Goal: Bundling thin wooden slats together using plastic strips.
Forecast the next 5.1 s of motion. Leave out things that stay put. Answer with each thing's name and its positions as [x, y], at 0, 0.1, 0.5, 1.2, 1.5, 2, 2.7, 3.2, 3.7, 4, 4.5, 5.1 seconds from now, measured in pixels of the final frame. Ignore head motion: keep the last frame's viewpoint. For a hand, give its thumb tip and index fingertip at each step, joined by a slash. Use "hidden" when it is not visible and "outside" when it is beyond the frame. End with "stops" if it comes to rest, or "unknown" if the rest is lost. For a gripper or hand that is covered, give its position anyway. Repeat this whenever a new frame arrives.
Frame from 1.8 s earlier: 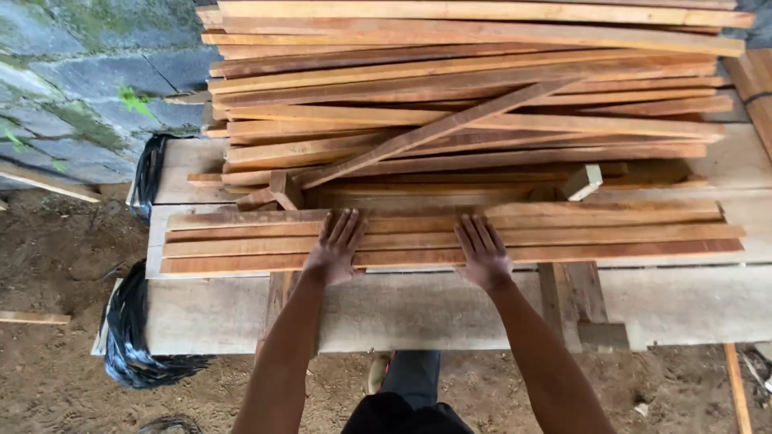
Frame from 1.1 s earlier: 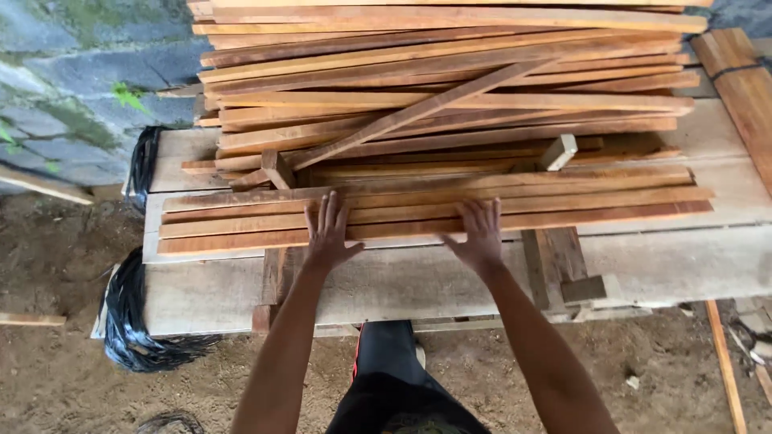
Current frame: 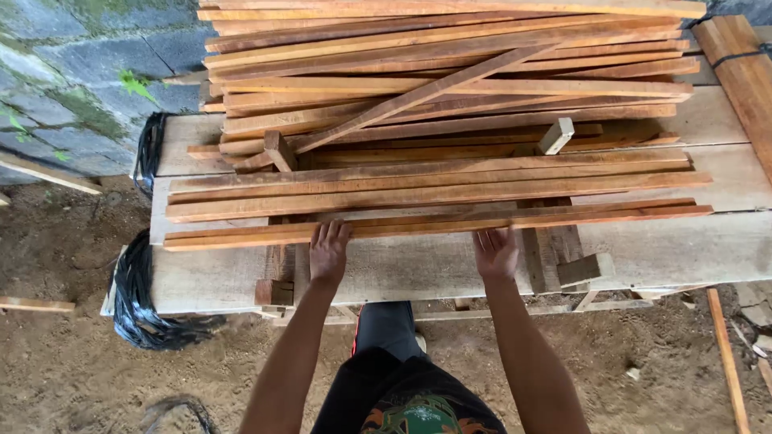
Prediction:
pair of thin wooden slats: [437, 224] [436, 225] [436, 223] [426, 238] [426, 255] [422, 260] [430, 267] [426, 255] stops
pair of thin wooden slats: [437, 195] [437, 195] [437, 195] [437, 195] [437, 195] [437, 195] [437, 195] [428, 196] [426, 196] [427, 201] [421, 200] [424, 218]
left hand: [350, 237]/[351, 230] [348, 235]/[349, 229] [344, 241]/[348, 221] [333, 257]/[333, 237] [337, 268]/[334, 256] [380, 273]/[385, 258] [328, 287]/[320, 274] [330, 196]/[330, 195] [336, 204]/[336, 192] [340, 217]/[342, 200] [337, 217]/[338, 198] [343, 218]/[338, 225]
right hand: [522, 224]/[505, 230] [511, 227]/[506, 241] [470, 227]/[477, 209] [485, 246]/[485, 237] [490, 263]/[489, 253] [423, 267]/[421, 266] [502, 264]/[502, 261] [514, 181]/[504, 197] [522, 184]/[505, 181] [529, 200]/[508, 193] [463, 205]/[469, 188] [475, 213]/[480, 210]

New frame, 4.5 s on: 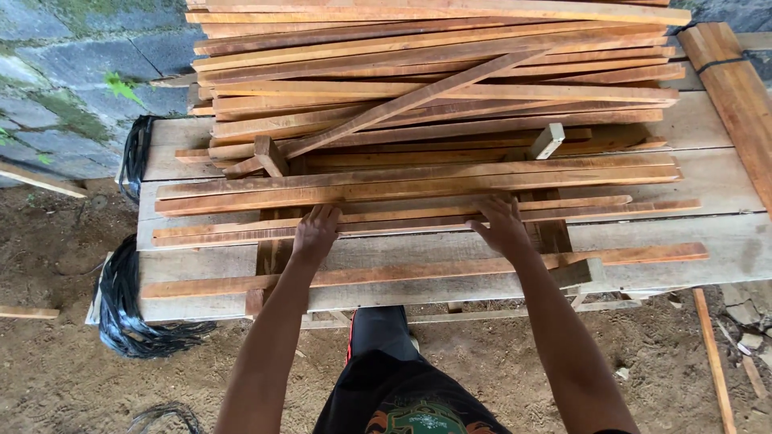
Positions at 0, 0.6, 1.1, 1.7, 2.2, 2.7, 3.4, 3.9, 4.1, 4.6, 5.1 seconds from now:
pair of thin wooden slats: [425, 221] [429, 241] [434, 263] stops
pair of thin wooden slats: [419, 189] [419, 189] [419, 189] [419, 189] [419, 189] [419, 189] [428, 202] [426, 213] [427, 216] [424, 213] [433, 217]
left hand: [337, 236]/[338, 216] [343, 239]/[338, 247] [343, 257]/[336, 263] [400, 265]/[390, 263] [331, 257]/[325, 264] [335, 251]/[327, 261] [341, 207]/[332, 197] [340, 228]/[338, 212] [337, 231]/[338, 214] [333, 218]/[334, 211] [346, 214]/[336, 215]
right hand: [468, 225]/[474, 206] [481, 233]/[485, 230] [487, 249]/[499, 259] [421, 263]/[430, 264] [486, 244]/[500, 253] [487, 239]/[494, 241] [512, 180]/[500, 195] [522, 204]/[500, 199] [520, 215]/[500, 208] [458, 218]/[468, 200] [467, 210]/[478, 210]

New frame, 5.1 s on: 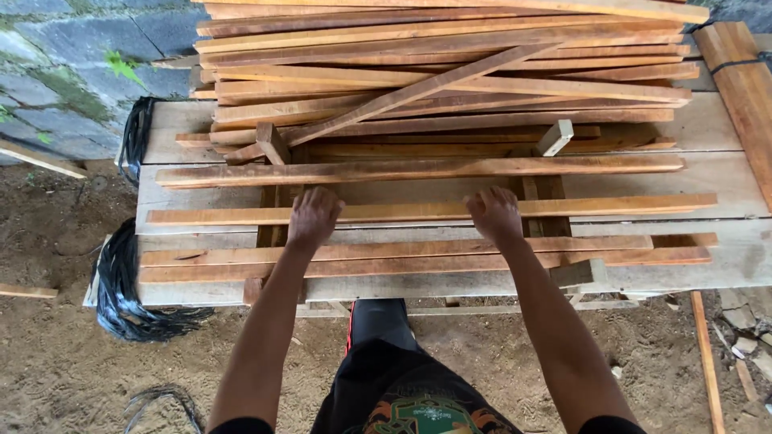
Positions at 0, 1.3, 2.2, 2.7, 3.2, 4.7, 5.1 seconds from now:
pair of thin wooden slats: [429, 211] [430, 238] [436, 234] stops
pair of thin wooden slats: [420, 170] [420, 170] [424, 167] [426, 170] [433, 180] [436, 211] [434, 224]
left hand: [342, 207]/[331, 207] [325, 232]/[321, 240] [357, 168]/[348, 162] [366, 178]/[351, 178] [357, 188]/[357, 168] [347, 204]/[337, 209] [361, 222]/[352, 223]
right hand: [465, 205]/[476, 205] [468, 229]/[475, 237] [452, 169]/[463, 164] [455, 177]/[471, 176] [468, 183]/[472, 167] [474, 200]/[485, 209] [467, 217]/[474, 219]

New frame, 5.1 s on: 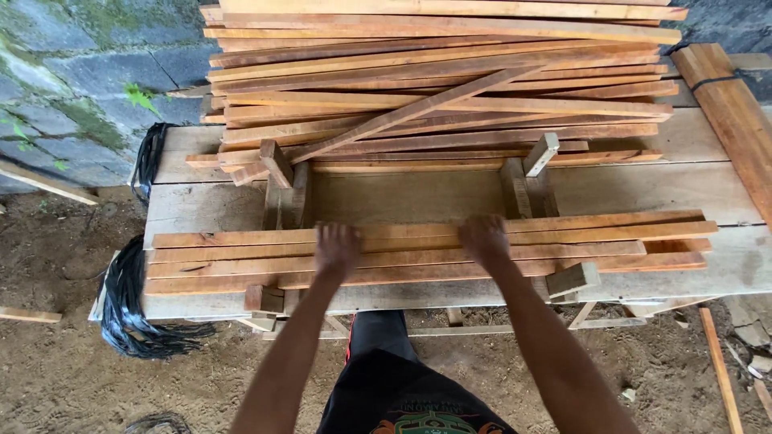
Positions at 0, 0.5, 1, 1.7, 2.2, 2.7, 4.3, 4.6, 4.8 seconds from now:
pair of thin wooden slats: [425, 272] [425, 272] [425, 272] [425, 272] [425, 272] [418, 267] [378, 300] [348, 272] [337, 278]
pair of thin wooden slats: [425, 258] [425, 258] [425, 258] [425, 258] [425, 258] [418, 253] [376, 283] [346, 257] [336, 264]
pair of thin wooden slats: [429, 244] [425, 237] [420, 239] [420, 239] [420, 239] [422, 239] [372, 269] [341, 244] [330, 252]
pair of thin wooden slats: [428, 230] [424, 224] [418, 226] [418, 226] [418, 226] [418, 226] [371, 256] [340, 232] [329, 240]
left hand: [358, 231]/[350, 233] [397, 234]/[391, 226] [400, 235]/[394, 216] [403, 281]/[395, 248] [398, 288]/[398, 249] [402, 276]/[403, 250] [223, 275]/[220, 250] [136, 267]/[143, 252] [76, 247]/[89, 228]
right hand: [460, 226]/[468, 228] [410, 233]/[416, 220] [408, 234]/[415, 215] [407, 258]/[418, 230] [410, 263]/[423, 240] [404, 267]/[424, 247] [253, 269]/[280, 257] [235, 273]/[259, 252] [228, 268]/[255, 250]

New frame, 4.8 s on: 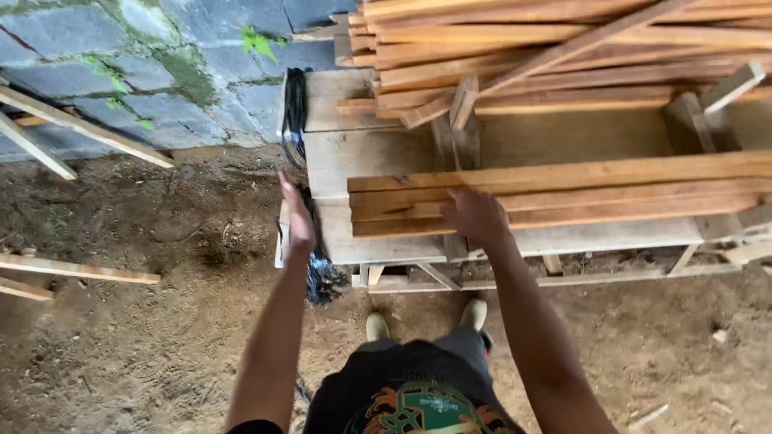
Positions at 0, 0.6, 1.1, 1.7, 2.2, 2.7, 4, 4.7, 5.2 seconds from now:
black plastic strip: hidden hidden hidden [305, 222] [298, 167] [329, 158] [448, 159] [438, 175] [447, 174]
left hand: [288, 186]/[282, 169] [333, 218]/[340, 213] [316, 224]/[311, 240] [296, 200]/[300, 209] [299, 188]/[307, 194] [297, 283]/[308, 283] [439, 229]/[459, 221] [444, 116]/[452, 129] [437, 115]/[447, 122]
right hand: [436, 209]/[446, 193] [453, 204]/[460, 199] [460, 207]/[471, 198] [450, 205]/[464, 189] [287, 87]/[294, 104] [368, 18]/[359, 32] [447, 138]/[445, 153] [436, 172]/[445, 179] [446, 164]/[442, 177]

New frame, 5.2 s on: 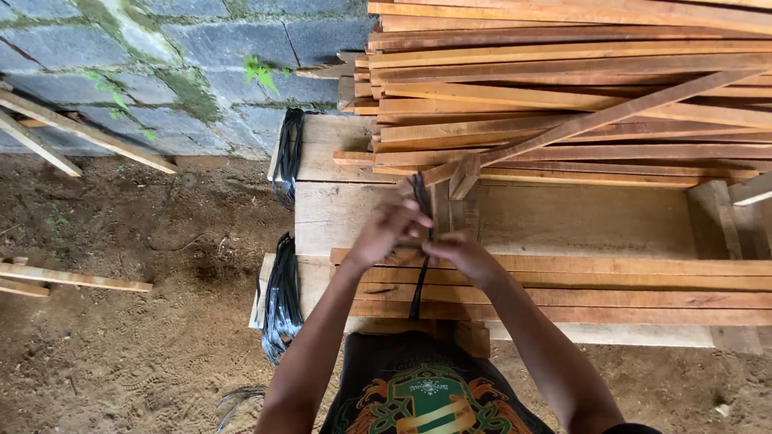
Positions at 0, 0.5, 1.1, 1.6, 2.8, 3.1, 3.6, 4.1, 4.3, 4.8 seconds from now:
black plastic strip: [423, 265] [425, 257] [414, 281] [417, 278] [416, 261] stops
left hand: [414, 207]/[425, 213] [422, 266]/[432, 279] [414, 265]/[418, 284] [415, 264]/[420, 274] [412, 242]/[426, 256] [400, 270]/[404, 284] [401, 268]/[409, 284] [394, 260]/[404, 271] [394, 267]/[400, 255] [422, 260]/[420, 274]
right hand: [424, 251]/[420, 260] [434, 226]/[435, 237] [426, 268]/[430, 269] [429, 266]/[427, 269] [428, 194]/[423, 206] [402, 196]/[400, 212] [390, 223]/[396, 236] [400, 227]/[401, 231] [404, 220]/[406, 225] [403, 219]/[401, 230]

